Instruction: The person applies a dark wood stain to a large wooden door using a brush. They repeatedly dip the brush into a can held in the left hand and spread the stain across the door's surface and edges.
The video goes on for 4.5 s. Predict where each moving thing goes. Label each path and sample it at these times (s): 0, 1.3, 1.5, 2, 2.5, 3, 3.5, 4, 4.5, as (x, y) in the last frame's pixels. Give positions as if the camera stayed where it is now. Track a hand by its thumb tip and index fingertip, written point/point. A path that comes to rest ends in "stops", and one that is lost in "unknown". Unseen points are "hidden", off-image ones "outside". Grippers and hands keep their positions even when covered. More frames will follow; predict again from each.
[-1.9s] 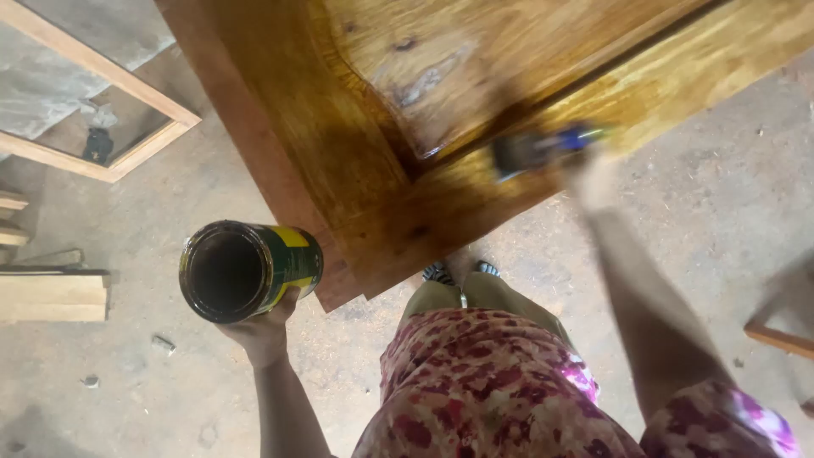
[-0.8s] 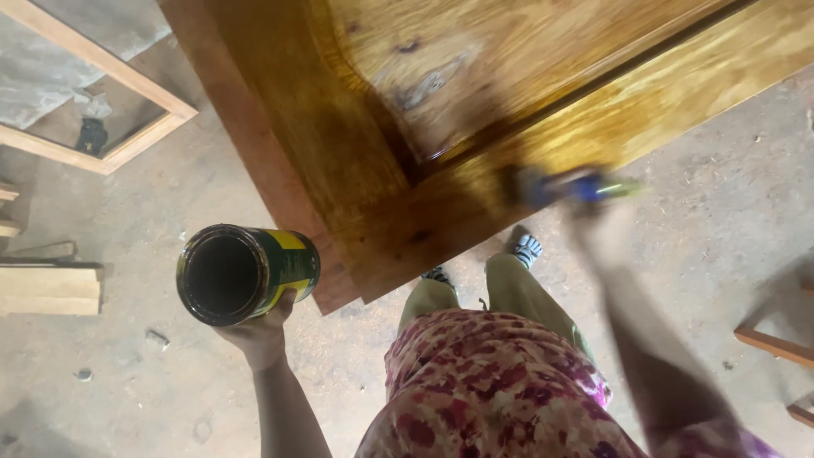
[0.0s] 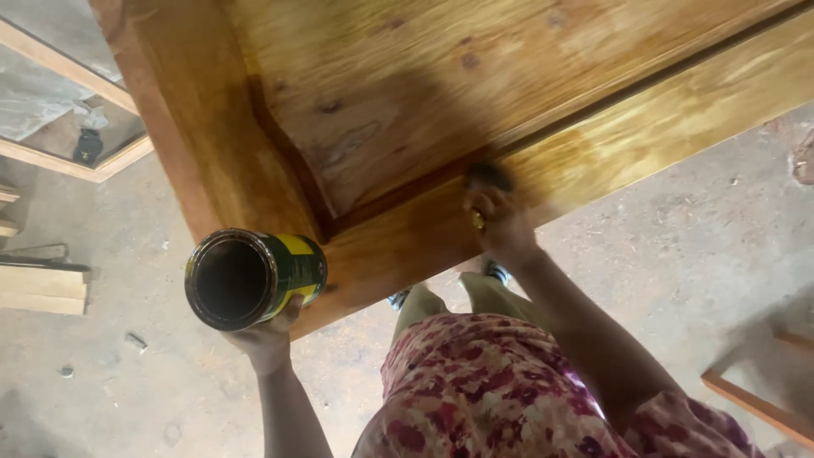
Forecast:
green and yellow can of wood stain: (254, 277) (319, 295) (307, 272) (292, 251) (283, 239) (266, 262) (281, 257) (375, 270) (525, 288)
paintbrush with blue and yellow handle: (483, 197) (661, 39) (523, 136) (614, 78) (426, 166) (457, 120) (595, 80) (645, 69) (637, 81)
left hand: (300, 290)/(217, 263) (368, 294)/(283, 283) (355, 276)/(273, 262) (341, 257)/(268, 239) (333, 250)/(253, 227) (312, 270)/(240, 252) (327, 265)/(249, 249) (418, 272)/(338, 270) (570, 286)/(506, 275)
right hand: (470, 207)/(469, 202) (657, 36)/(665, 29) (539, 138)/(536, 139) (628, 63)/(638, 67) (423, 172)/(424, 167) (449, 128)/(454, 120) (587, 86)/(596, 79) (670, 60)/(676, 48) (649, 79)/(640, 77)

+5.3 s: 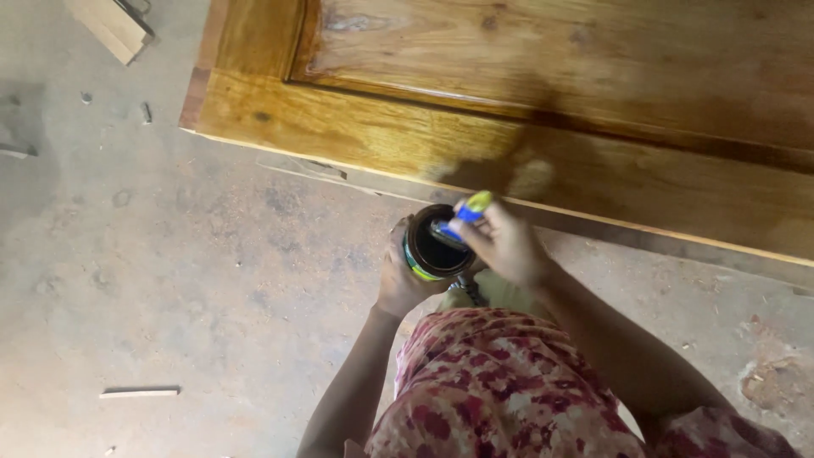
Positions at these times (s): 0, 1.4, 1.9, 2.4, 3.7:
green and yellow can of wood stain: (439, 244) (527, 239) (554, 232) (522, 218) (351, 221)
paintbrush with blue and yellow handle: (459, 221) (538, 214) (604, 212) (673, 166) (494, 145)
left hand: (465, 274)/(414, 217) (538, 262)/(489, 214) (561, 259)/(516, 208) (543, 249)/(485, 204) (385, 241)/(339, 201)
right hand: (457, 230)/(457, 215) (542, 223)/(545, 195) (606, 223)/(608, 202) (696, 151)/(698, 140) (492, 153)/(503, 144)

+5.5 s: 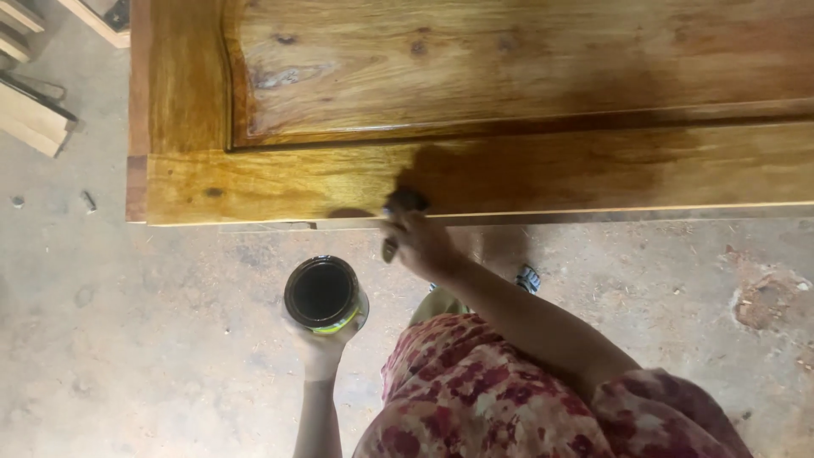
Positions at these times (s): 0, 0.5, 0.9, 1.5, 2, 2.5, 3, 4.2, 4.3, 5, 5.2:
green and yellow can of wood stain: (324, 296) (308, 321) (315, 312) (321, 308) (334, 300) (364, 289) (433, 286) (506, 290) (504, 292) (480, 364) (474, 362)
paintbrush with blue and yellow handle: (398, 220) (518, 195) (389, 196) (545, 178) (597, 160) (538, 112) (601, 95) (786, 100) outside (464, 134) (408, 133)
left hand: (361, 313)/(308, 281) (342, 334)/(277, 315) (350, 330)/(288, 306) (357, 322)/(303, 294) (370, 312)/(320, 282) (399, 309)/(340, 273) (465, 309)/(397, 276) (541, 311)/(477, 283) (543, 312)/(478, 280) (502, 358)/(464, 338) (512, 361)/(462, 338)
right hand: (396, 239)/(391, 231) (503, 191)/(508, 192) (388, 194)/(395, 189) (538, 174)/(547, 176) (600, 152)/(622, 142) (536, 114)/(542, 100) (593, 94)/(597, 92) (791, 98)/(784, 101) outside (472, 140)/(467, 142) (413, 128)/(409, 126)

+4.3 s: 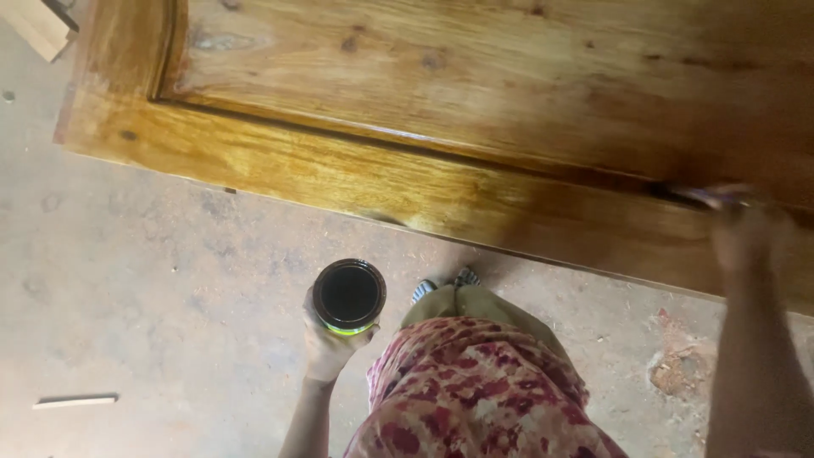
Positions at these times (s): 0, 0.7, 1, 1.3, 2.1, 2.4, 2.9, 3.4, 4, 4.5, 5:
green and yellow can of wood stain: (348, 298) (312, 357) (306, 354) (308, 330) (331, 304) (347, 301) (353, 300) (344, 306) (342, 304) (327, 319) (338, 302)
paintbrush with blue and yellow handle: (703, 197) (372, 140) (310, 127) (417, 144) (411, 213) (483, 233) (411, 222) (437, 221) (433, 230) (404, 214) (399, 215)
left hand: (379, 324)/(329, 281) (332, 356)/(309, 330) (341, 361)/(302, 330) (341, 349)/(280, 320) (356, 332)/(306, 286) (367, 333)/(324, 278) (373, 334)/(327, 280) (365, 339)/(313, 290) (363, 337)/(312, 288) (354, 348)/(296, 307) (361, 333)/(306, 287)
right hand: (715, 195)/(715, 194) (380, 149)/(372, 149) (316, 123)/(312, 120) (424, 147)/(424, 144) (406, 222)/(404, 217) (481, 230)/(482, 235) (422, 224)/(420, 216) (436, 225)/(435, 221) (425, 236)/(426, 229) (396, 218)/(397, 211) (401, 221)/(402, 216)

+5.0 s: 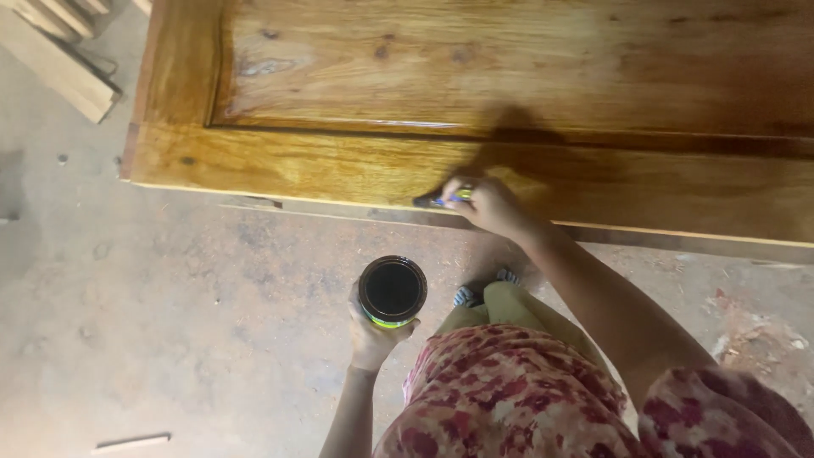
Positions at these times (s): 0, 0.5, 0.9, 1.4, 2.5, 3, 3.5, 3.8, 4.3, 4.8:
green and yellow can of wood stain: (392, 291) (424, 279) (463, 268) (503, 270) (500, 262) (500, 261) (514, 255) (533, 249) (573, 241) (581, 226)
paintbrush with blue and yellow handle: (444, 197) (651, 209) (664, 222) (550, 257) (526, 264) (524, 262) (549, 243) (581, 229) (648, 215) (727, 182)
left hand: (418, 321)/(360, 280) (441, 316)/(400, 257) (472, 306)/(439, 242) (506, 308)/(483, 240) (507, 299)/(486, 234) (511, 300)/(487, 233) (524, 291)/(502, 226) (544, 287)/(516, 220) (586, 273)/(544, 211) (604, 261)/(544, 209)
right hand: (447, 203)/(447, 197) (654, 206)/(655, 206) (676, 216)/(679, 211) (539, 261)/(542, 254) (519, 274)/(518, 259) (512, 271)/(516, 260) (543, 251)/(556, 238) (574, 239)/(584, 227) (643, 219)/(650, 204) (761, 167)/(746, 167)

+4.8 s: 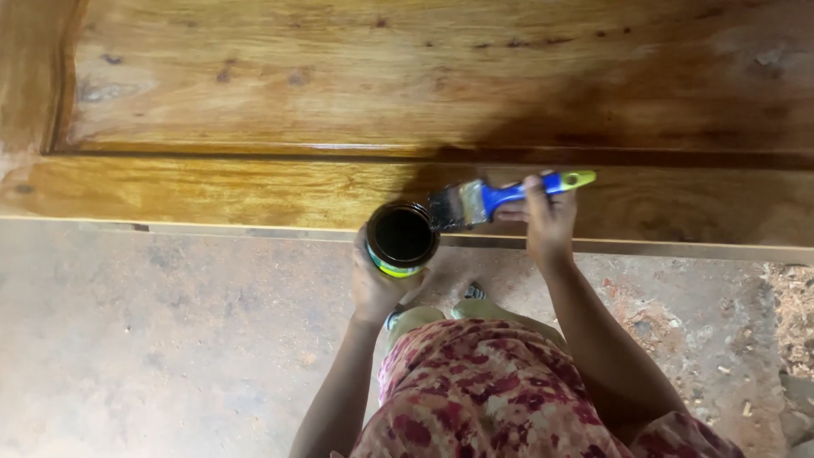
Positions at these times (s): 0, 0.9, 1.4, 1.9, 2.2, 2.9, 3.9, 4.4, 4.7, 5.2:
green and yellow can of wood stain: (401, 239) (368, 285) (367, 284) (312, 302) (308, 295) (277, 308) (273, 317) (252, 322) (257, 317) (261, 312)
paintbrush with blue and yellow handle: (509, 195) (571, 196) (673, 198) (391, 180) (548, 204) (396, 220) (563, 236) (343, 182) (442, 141) (481, 122)
left hand: (425, 270)/(363, 225) (404, 307)/(346, 272) (384, 296)/(362, 267) (348, 322)/(289, 291) (342, 315)/(286, 280) (311, 329)/(254, 294) (306, 338)/(254, 302) (287, 339)/(228, 308) (290, 341)/(232, 303) (296, 333)/(241, 295)
right hand: (526, 181)/(524, 181) (571, 195)/(591, 196) (666, 184)/(677, 185) (388, 183)/(394, 183) (545, 201)/(560, 199) (392, 227)/(392, 225) (562, 228)/(561, 229) (332, 183)/(339, 180) (427, 134)/(436, 131) (467, 113)/(479, 103)

